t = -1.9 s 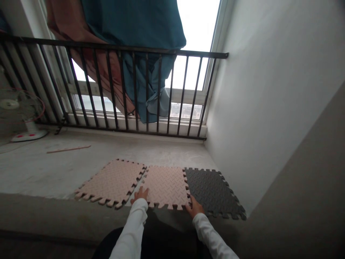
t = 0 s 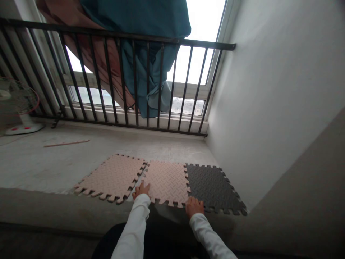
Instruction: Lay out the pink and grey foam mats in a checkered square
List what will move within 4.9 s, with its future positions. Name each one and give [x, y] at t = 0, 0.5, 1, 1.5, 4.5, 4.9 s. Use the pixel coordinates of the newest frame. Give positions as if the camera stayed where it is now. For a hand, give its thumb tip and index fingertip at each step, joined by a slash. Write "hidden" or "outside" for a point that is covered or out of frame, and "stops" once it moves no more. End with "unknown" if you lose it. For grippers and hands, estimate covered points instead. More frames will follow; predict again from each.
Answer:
pink foam mat: [112, 177] [112, 177] [112, 177] [112, 177] [209, 173] [205, 163]
left hand: [148, 197]/[150, 184] [148, 203]/[150, 189] [150, 205]/[150, 190] [150, 204]/[149, 191] [203, 211]/[203, 196] [165, 189]/[160, 184]
right hand: [188, 202]/[189, 199] [182, 194]/[186, 185] [180, 180]/[184, 173] [177, 173]/[183, 167] [200, 188]/[200, 182] [197, 175]/[196, 170]

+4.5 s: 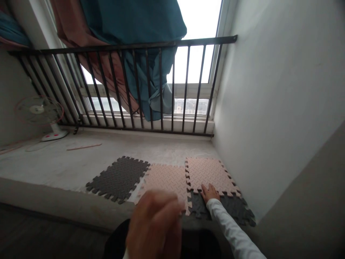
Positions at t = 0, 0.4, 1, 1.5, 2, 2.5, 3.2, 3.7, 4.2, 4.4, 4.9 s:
pink foam mat: [210, 176] [208, 165] [204, 156] stops
dark grey foam mat: [119, 178] [119, 178] [119, 178] [119, 178] [119, 178] [119, 178] [122, 175] [169, 163] [171, 161] [170, 157] [171, 154]
left hand: [176, 215]/[180, 200] [165, 191]/[162, 185] [165, 189]/[162, 182] [166, 189]/[162, 182] [166, 188]/[162, 181] [162, 187]/[161, 182] [139, 178]/[143, 180] [171, 169]/[171, 158] [172, 175]/[171, 167] [175, 170]/[172, 163] [175, 167]/[173, 161]
right hand: [203, 192]/[203, 185] [200, 178]/[199, 172] [197, 167]/[196, 163] [191, 169]/[196, 163] [203, 170]/[210, 166] [211, 172]/[218, 168] stops

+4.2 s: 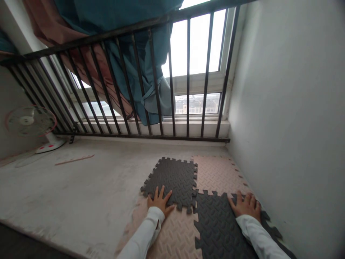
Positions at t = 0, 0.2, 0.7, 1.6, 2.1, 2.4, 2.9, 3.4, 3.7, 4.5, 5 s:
dark grey foam mat: [171, 182] [171, 175] [172, 171] stops
left hand: [172, 207]/[171, 191] [176, 196]/[173, 184] [177, 190]/[175, 180] [176, 187]/[173, 178] [172, 186]/[168, 177] [159, 183]/[153, 180] [159, 185]/[157, 181] [184, 170]/[181, 164] [164, 163]/[157, 163] [196, 173]/[193, 166] [198, 165]/[195, 159]

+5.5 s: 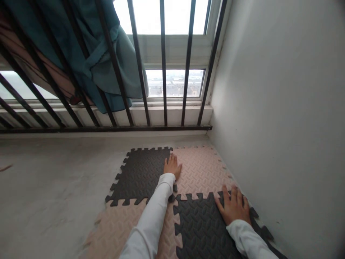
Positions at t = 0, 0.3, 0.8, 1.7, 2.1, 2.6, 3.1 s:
left hand: [181, 164]/[175, 156] [181, 174]/[176, 164] [184, 197]/[177, 182] [170, 209]/[158, 196] [143, 203]/[140, 192] [177, 160]/[172, 152] [182, 164]/[176, 156]

